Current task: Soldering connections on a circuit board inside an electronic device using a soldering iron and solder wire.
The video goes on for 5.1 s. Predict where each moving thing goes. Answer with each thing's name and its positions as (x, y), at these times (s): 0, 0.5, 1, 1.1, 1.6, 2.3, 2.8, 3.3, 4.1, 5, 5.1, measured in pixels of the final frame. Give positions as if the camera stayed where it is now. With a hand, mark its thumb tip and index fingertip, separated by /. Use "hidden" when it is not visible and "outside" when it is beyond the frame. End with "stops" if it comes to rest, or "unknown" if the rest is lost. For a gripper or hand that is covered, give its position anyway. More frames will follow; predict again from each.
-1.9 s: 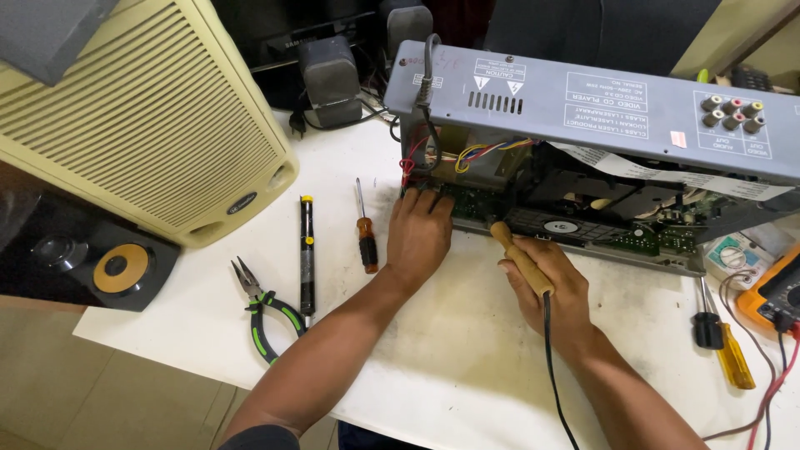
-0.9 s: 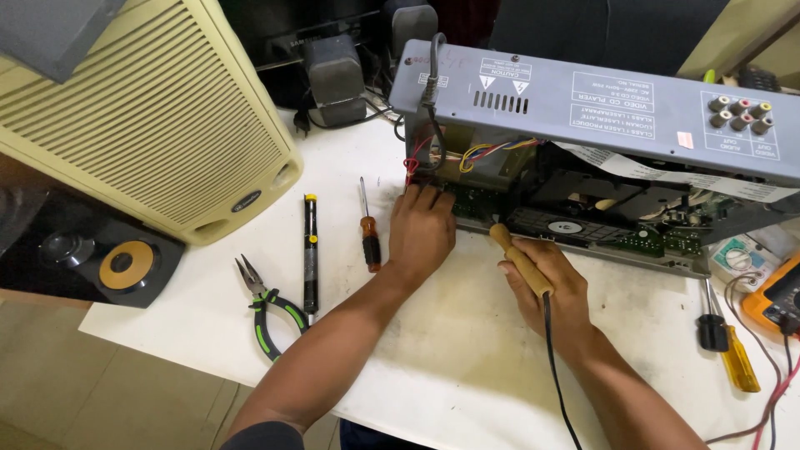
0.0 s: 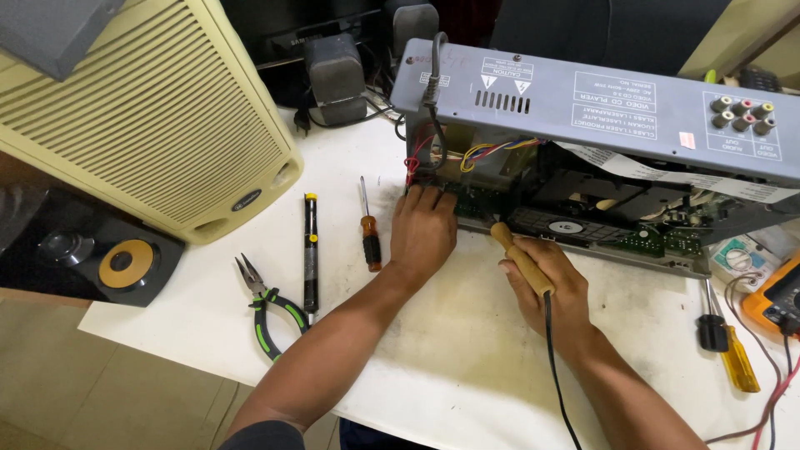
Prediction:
left hand: (446, 208)/(452, 199) (446, 207)/(452, 198) (445, 206)/(450, 198) (444, 207)/(449, 199) (443, 207)/(447, 197) (444, 206)/(447, 196) (443, 205)/(447, 198) (444, 204)/(448, 198) (441, 202)/(445, 193) (420, 209)/(423, 197) (421, 209)/(424, 197)

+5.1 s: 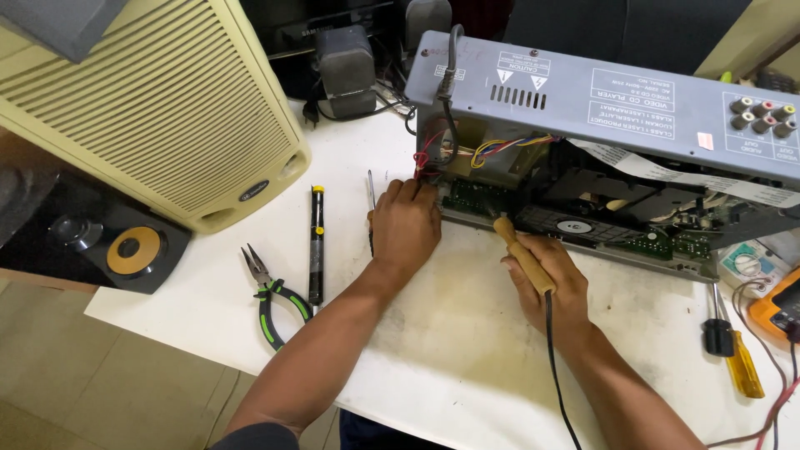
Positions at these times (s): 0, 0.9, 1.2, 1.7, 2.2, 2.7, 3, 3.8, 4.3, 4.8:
left hand: (429, 204)/(433, 192) (434, 204)/(440, 192) (434, 203)/(440, 193) (433, 203)/(438, 193) (412, 204)/(417, 194) stops

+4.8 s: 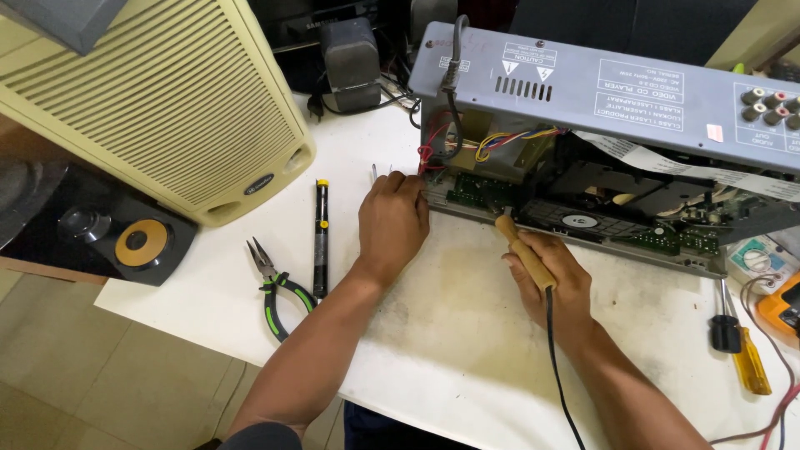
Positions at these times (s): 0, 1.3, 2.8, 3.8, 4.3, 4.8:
wooden-handled soldering iron: (512, 238) (524, 240) (532, 257) (516, 238) stops
left hand: (417, 198)/(421, 189) (418, 198)/(421, 189) (431, 206)/(441, 196) stops
right hand: (509, 253)/(519, 234) (512, 255)/(531, 240) (533, 280)/(548, 256) (513, 250)/(523, 232) stops

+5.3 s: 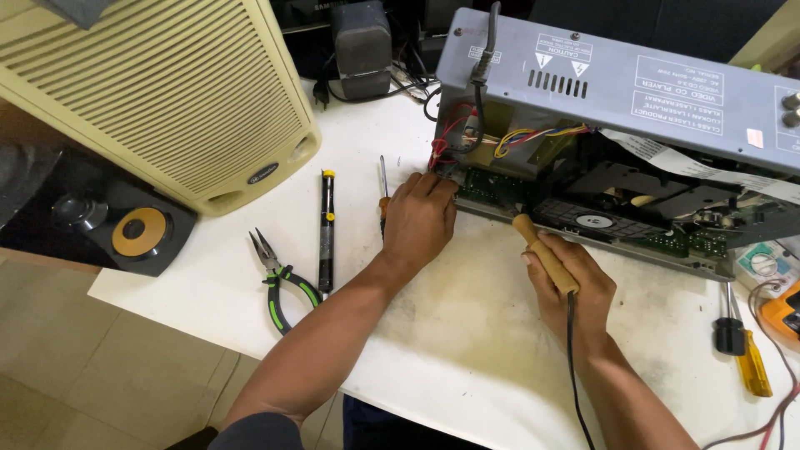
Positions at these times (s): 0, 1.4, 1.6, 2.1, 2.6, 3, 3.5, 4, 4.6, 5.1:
left hand: (445, 197)/(454, 190) (446, 199)/(456, 190) (446, 198)/(456, 191) (446, 197)/(455, 189) (446, 197)/(455, 189) (448, 195)/(457, 188) (452, 195)/(462, 190) (466, 185)/(474, 182) (473, 189)/(480, 180) (471, 193)/(477, 180)

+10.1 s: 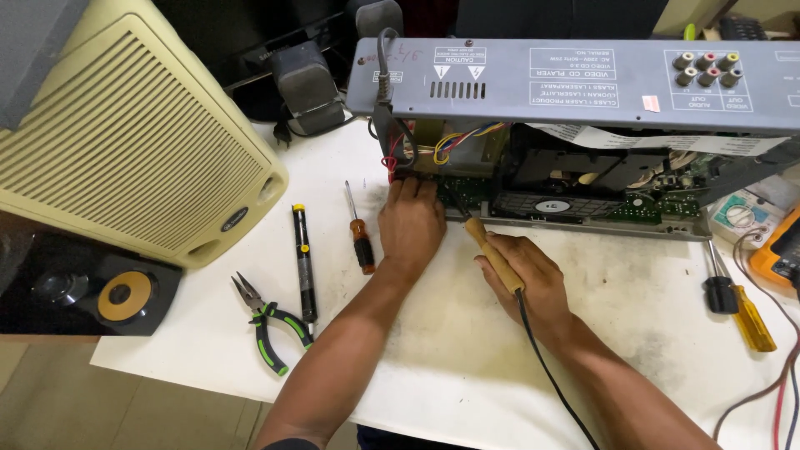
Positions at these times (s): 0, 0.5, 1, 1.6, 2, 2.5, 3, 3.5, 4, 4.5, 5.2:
wooden-handled soldering iron: (484, 243) (485, 243) (490, 244) (510, 269) (673, 347) (685, 355) (700, 288) (683, 285) stops
blue solder wire spool: hidden hidden hidden (413, 226) (442, 250) (474, 255) (533, 249) (592, 242) (594, 240) (597, 248) (601, 261)
left hand: (433, 201)/(432, 187) (433, 198)/(433, 186) (430, 198)/(431, 186) (420, 207)/(423, 201) (453, 238)/(452, 234) (490, 257)/(486, 255) (568, 251)/(570, 252) (596, 239)/(602, 241) (595, 241)/(603, 240) (593, 247)/(594, 235) (596, 262)/(607, 232)
right hand: (482, 257)/(485, 236) (483, 258)/(486, 236) (487, 258)/(493, 238) (512, 290)/(517, 270) (691, 377)/(700, 355) (678, 379)/(705, 362) (693, 305)/(714, 294) (680, 298)/(699, 287) (683, 299)/(707, 285) stops

